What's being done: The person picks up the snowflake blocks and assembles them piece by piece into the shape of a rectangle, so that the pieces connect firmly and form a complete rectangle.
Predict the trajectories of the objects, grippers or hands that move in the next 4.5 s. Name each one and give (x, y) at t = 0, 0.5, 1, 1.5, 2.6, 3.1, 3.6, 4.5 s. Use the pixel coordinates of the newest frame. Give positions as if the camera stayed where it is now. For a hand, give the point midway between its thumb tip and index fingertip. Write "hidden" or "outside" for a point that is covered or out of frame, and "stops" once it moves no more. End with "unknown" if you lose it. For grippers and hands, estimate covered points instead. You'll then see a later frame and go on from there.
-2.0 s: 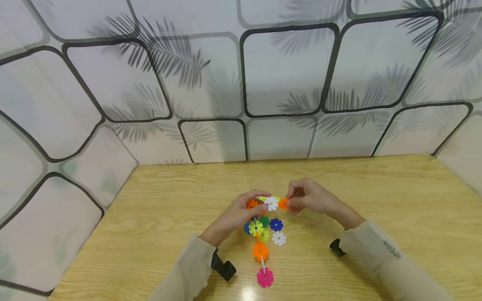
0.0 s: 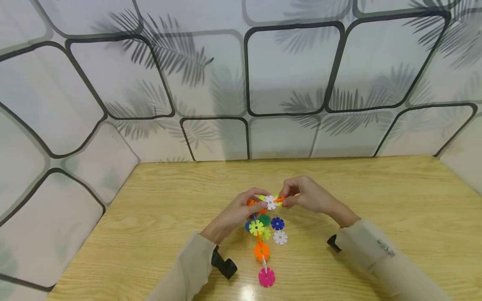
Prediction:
multicolored snowflake block assembly: (257, 227) (255, 226) (253, 225) (248, 223) (249, 226) stops
left hand: (269, 199) (268, 198) (265, 197) (260, 194) (262, 195) (265, 198) (263, 196) (262, 195)
right hand: (282, 203) (285, 198) (284, 196) stops

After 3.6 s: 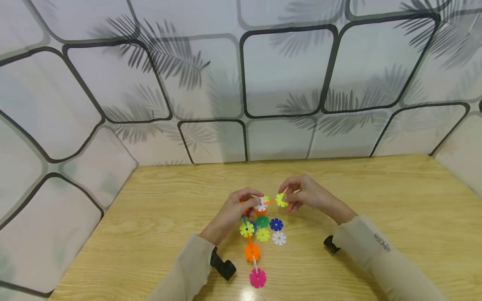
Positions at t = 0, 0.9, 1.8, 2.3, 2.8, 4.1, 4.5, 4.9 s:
multicolored snowflake block assembly: (247, 229) (247, 230) (247, 231) (253, 238) (289, 260) (275, 260) stops
orange snowflake block: (271, 201) (271, 201) (271, 201) (269, 202) (270, 221) (251, 225) stops
yellow snowflake block: (282, 200) (280, 198) (278, 200) (276, 197) (269, 211) (251, 214) stops
left hand: (261, 198) (261, 196) (260, 198) (259, 202) (267, 212) (248, 219) (250, 217) (252, 215)
right hand: (281, 197) (280, 195) (279, 197) (276, 193) (264, 205) (276, 217) (274, 223) (275, 225)

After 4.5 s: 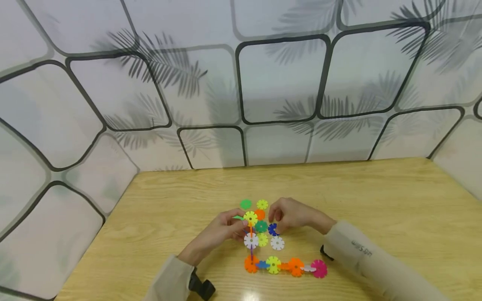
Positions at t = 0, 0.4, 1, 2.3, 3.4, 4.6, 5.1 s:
dark blue snowflake block: (273, 229) (274, 229) (276, 218) (272, 216) (263, 218) (258, 220) (262, 221)
right hand: (273, 228) (273, 229) (275, 217) (276, 217) (267, 219) (266, 219) (269, 207)

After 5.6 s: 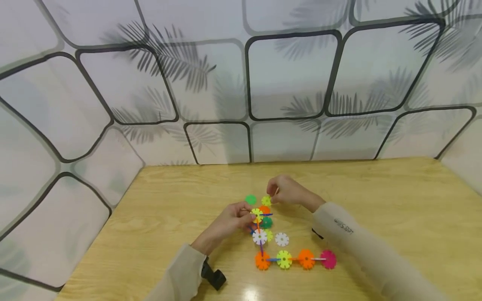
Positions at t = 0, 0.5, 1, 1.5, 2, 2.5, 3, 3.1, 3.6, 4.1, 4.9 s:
multicolored snowflake block assembly: (284, 259) (284, 259) (284, 258) (282, 257) (283, 257) (285, 256) (285, 257) (284, 257) (288, 256) (284, 256) (274, 257)
yellow snowflake block: (257, 215) (255, 216) (255, 216) (251, 214) (252, 214) (254, 213) (254, 212) (254, 212) (255, 213) (253, 212) (248, 212)
yellow snowflake block: (267, 201) (265, 200) (265, 200) (275, 198) (278, 204) (279, 209) (276, 209) (276, 210) (275, 211) (272, 212) (267, 213)
right hand: (271, 198) (266, 200) (265, 201) (272, 197) (276, 202) (278, 207) (276, 207) (275, 207) (276, 208) (273, 210) (280, 219)

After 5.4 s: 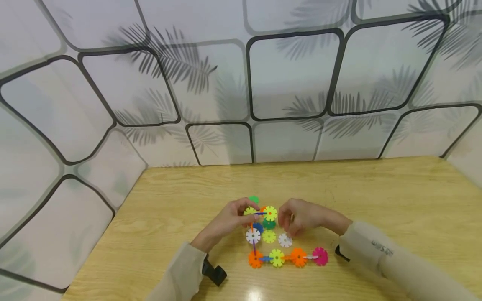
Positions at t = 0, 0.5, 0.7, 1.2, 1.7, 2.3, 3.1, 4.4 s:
dark blue snowflake block: (261, 213) (262, 213) (263, 212) (268, 213) (272, 211) hidden hidden hidden
white snowflake block: (285, 240) (285, 239) (287, 237) (293, 209) (290, 207) (288, 208) (284, 208) (280, 212)
left hand: (259, 214) (260, 215) (261, 213) (268, 211) (270, 209) (270, 209) (269, 210) (264, 212)
right hand: (284, 232) (284, 241) (288, 236) (292, 212) (288, 208) (287, 210) (283, 212) (286, 210)

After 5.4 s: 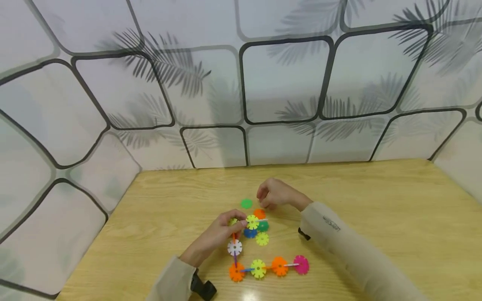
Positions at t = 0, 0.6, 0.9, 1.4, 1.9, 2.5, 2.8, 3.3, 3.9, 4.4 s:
multicolored snowflake block assembly: (258, 269) (256, 268) (255, 268) (254, 268) (256, 268) (260, 264) (262, 260) (264, 259) (267, 259) (268, 261)
orange snowflake block: (234, 237) (232, 236) (232, 235) (232, 236) (234, 235) (238, 230) (239, 228) (241, 227) (243, 229) (243, 231)
yellow snowflake block: (233, 223) (231, 220) (232, 221) (232, 221) (233, 220) (238, 216) stops
yellow snowflake block: (252, 222) (250, 221) (251, 220) (251, 221) (252, 221) (255, 216) (257, 213) (257, 211) (260, 212) (260, 215)
white snowflake block: (262, 220) (261, 219) (261, 219) (261, 219) (263, 219) (266, 215) (267, 211) (267, 209) (270, 210) (270, 212)
light green snowflake block: (247, 204) (247, 204) (247, 204) (246, 203) (254, 200) (265, 198) (271, 201) (278, 205) (281, 209) (278, 211)
left hand: (247, 220) (245, 219) (245, 220) (245, 220) (249, 215) (252, 212) (253, 209) (253, 208) (256, 209) (256, 211)
right hand: (260, 202) (255, 200) (252, 201) (247, 204) (254, 198) (264, 196) (269, 199) (276, 203) (279, 206) (276, 208)

